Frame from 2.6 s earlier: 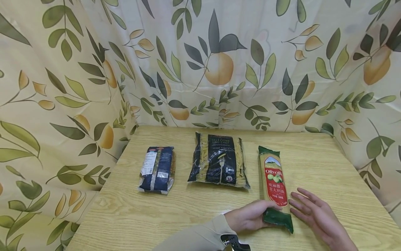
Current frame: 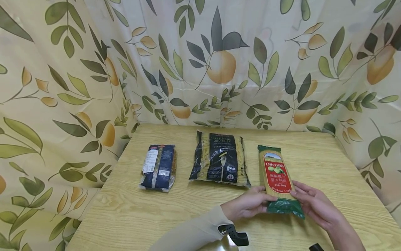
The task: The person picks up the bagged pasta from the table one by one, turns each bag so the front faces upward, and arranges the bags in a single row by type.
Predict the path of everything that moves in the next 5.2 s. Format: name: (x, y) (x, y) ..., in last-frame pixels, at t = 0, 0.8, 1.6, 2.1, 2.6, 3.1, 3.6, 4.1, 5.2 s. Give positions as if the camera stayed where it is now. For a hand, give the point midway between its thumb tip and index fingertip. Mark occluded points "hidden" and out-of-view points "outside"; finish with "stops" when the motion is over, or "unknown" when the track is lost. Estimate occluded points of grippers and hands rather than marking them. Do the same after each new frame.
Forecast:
green and red spaghetti packet: (278, 178) (278, 171) stops
left hand: (283, 193) (284, 186) (285, 183) (286, 184) (288, 184) (287, 185) (277, 182) (247, 160) (173, 138)
right hand: (298, 186) (299, 178) (297, 175) (296, 175) (295, 175) (295, 173) (300, 163) (279, 147) (218, 137)

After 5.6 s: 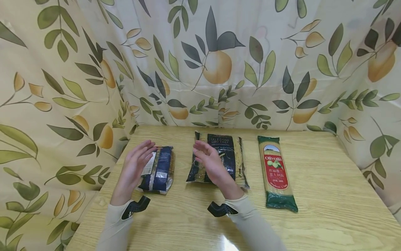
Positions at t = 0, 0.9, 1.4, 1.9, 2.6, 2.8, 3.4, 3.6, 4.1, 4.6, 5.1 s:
left hand: (156, 143) (144, 162) (147, 165) (149, 165) (148, 169) stops
right hand: (202, 146) (183, 164) (175, 170) (176, 170) (175, 170) (173, 172) (176, 172) (175, 172) (173, 172) (177, 171) (179, 169)

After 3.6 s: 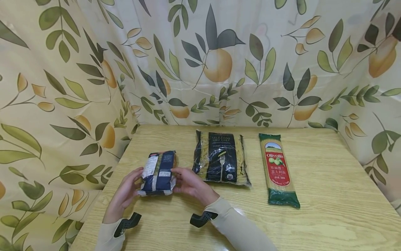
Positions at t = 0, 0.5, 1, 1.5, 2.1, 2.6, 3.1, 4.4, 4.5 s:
small blue Agnesi pasta bag: (158, 172) (158, 173) (159, 173) (160, 172) (164, 171) (166, 171) (165, 170) (158, 170) (158, 170)
left hand: (150, 169) (150, 170) (149, 166) (151, 167) (156, 168) (161, 169) stops
right hand: (177, 171) (175, 171) (179, 169) (181, 167) (183, 165) (183, 163) (180, 162) (168, 164) (168, 165)

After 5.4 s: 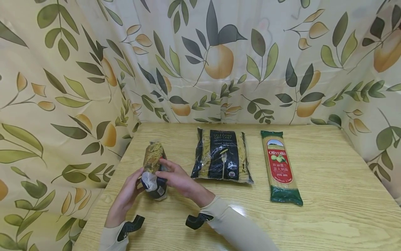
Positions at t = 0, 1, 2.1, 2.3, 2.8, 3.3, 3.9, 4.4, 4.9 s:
small blue Agnesi pasta bag: (154, 170) (148, 172) (146, 174) (146, 174) (146, 175) (150, 177) stops
left hand: (154, 168) (149, 169) (148, 173) (148, 174) (147, 177) (149, 178) stops
right hand: (165, 165) (165, 170) (169, 175) (169, 175) (169, 176) (172, 175) (171, 177) (173, 174) (174, 172)

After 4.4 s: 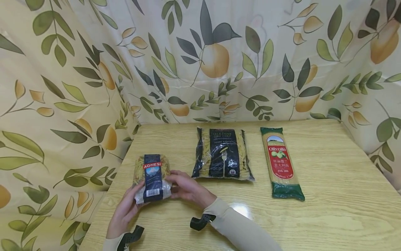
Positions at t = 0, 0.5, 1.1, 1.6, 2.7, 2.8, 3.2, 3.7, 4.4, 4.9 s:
small blue Agnesi pasta bag: (152, 178) (152, 178) (155, 174) (157, 170) (165, 156) (165, 155) (168, 151) (171, 147) stops
left hand: (152, 180) (152, 179) (154, 178) (153, 176) (157, 161) (158, 160) (160, 155) (165, 152) stops
right hand: (174, 174) (174, 172) (177, 169) (180, 166) (186, 157) (187, 156) (184, 153) (187, 149) stops

